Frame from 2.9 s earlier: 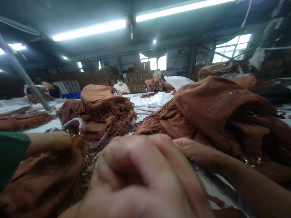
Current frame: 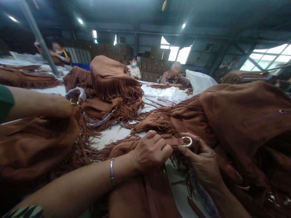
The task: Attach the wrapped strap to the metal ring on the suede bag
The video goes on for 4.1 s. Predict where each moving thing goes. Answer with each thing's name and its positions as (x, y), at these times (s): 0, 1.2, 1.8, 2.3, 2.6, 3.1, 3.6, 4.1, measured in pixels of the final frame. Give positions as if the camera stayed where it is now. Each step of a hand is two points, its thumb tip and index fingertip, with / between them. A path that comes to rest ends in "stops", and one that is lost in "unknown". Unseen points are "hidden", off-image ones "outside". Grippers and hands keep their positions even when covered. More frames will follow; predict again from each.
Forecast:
brown fringed suede bag with metal rings: (142, 193) (137, 192) (132, 195) (132, 189) (132, 188) (133, 190) stops
plastic-wrapped brown strap: (199, 189) (191, 183) (209, 174) (213, 178) (209, 177) (203, 171) (205, 176) (205, 173)
left hand: (168, 148)/(165, 153) (173, 142)/(168, 123) (176, 153)/(176, 138) (174, 150)/(180, 132) (174, 150)/(175, 141) (174, 151)/(170, 145) (172, 151)/(173, 139) (173, 151)/(171, 141)
right hand: (178, 145)/(181, 137) (168, 136)/(171, 136) (172, 131)/(179, 138) (192, 137)/(184, 151) (183, 142)/(182, 141) (177, 138)/(175, 136) stops

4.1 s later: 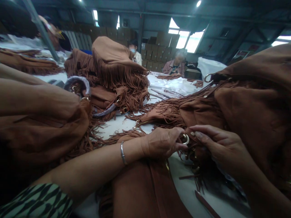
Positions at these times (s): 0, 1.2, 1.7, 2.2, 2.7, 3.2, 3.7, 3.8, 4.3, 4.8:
brown fringed suede bag with metal rings: (143, 185) (142, 187) (141, 187) (142, 189) (142, 192) (142, 192) (142, 188) (142, 189) (142, 189) (151, 204)
plastic-wrapped brown strap: (227, 176) (215, 174) (210, 171) (224, 179) (227, 181) (229, 188) (227, 194) (242, 198) (231, 208) outside
left hand: (186, 148)/(183, 137) (185, 148)/(185, 137) (183, 145)/(182, 135) (186, 151)/(188, 138) (184, 150)/(186, 138) (185, 152)/(187, 137) (184, 151)/(185, 136) (186, 152)/(186, 141) (181, 139)/(180, 134) (194, 131)/(190, 130)
right hand: (193, 133)/(189, 130) (190, 136)/(189, 130) (189, 139)/(187, 132) (197, 141)/(190, 137) (190, 143)/(184, 138) (194, 144)/(192, 144) (190, 146)/(189, 145) (196, 144)/(194, 145) (190, 134)/(188, 136) (225, 180)/(227, 188)

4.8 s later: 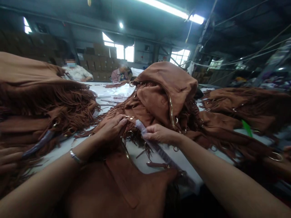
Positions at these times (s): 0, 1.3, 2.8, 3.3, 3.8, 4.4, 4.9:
brown fringed suede bag with metal rings: (111, 185) (108, 162) (105, 171) (102, 171) (108, 174) (115, 178) (101, 172)
plastic-wrapped brown strap: (161, 153) (155, 124) (126, 129) (115, 132) (124, 119) (151, 124) (138, 130)
left hand: (126, 120)/(128, 120) (134, 108)/(131, 111) (133, 129)/(129, 132) (126, 124)/(120, 127) unknown
right hand: (142, 137)/(147, 141) (145, 110)/(144, 114) (124, 109)/(124, 111) (118, 148)/(107, 146) (122, 121)/(125, 125) (169, 114)/(166, 118) (145, 122)/(148, 132)

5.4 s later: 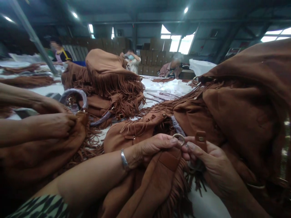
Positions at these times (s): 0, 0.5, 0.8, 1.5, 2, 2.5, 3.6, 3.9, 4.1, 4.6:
brown fringed suede bag with metal rings: (145, 176) (147, 185) (147, 186) (147, 189) (135, 186) (127, 170) (128, 167) (127, 166) stops
plastic-wrapped brown strap: (183, 134) (186, 141) (190, 141) (193, 144) (198, 157) (192, 151) (193, 157) (192, 157) (193, 160) (191, 157)
left hand: (177, 140)/(186, 151) (183, 146)/(186, 154) (189, 149)/(190, 157) (195, 152)/(185, 155) (188, 174)/(178, 144) (184, 159)/(172, 153) (185, 177)/(171, 165) (183, 178)/(172, 168) (185, 186)/(175, 174) (183, 185)/(174, 173)
right hand: (187, 143)/(185, 140) (184, 149)/(183, 149) (191, 160)/(188, 157) (191, 149)/(201, 166) (191, 168)/(194, 172) (194, 156)/(194, 172) (200, 186)/(202, 205) (193, 190)/(194, 200) (192, 199)/(198, 211) (186, 193)/(201, 208)

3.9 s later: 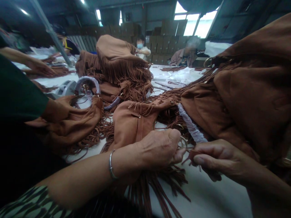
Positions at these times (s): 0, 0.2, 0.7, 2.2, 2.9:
plastic-wrapped brown strap: (196, 132) (196, 134) (194, 133) (183, 129) (182, 127)
left hand: (184, 149)/(176, 142) (186, 156)/(178, 147) (184, 156)/(177, 147) (190, 160)/(174, 148) (188, 162)/(175, 153)
right hand: (193, 156)/(193, 167) (191, 163)/(196, 174) (186, 159)/(199, 173) (184, 135)/(196, 151) (179, 134)/(177, 128)

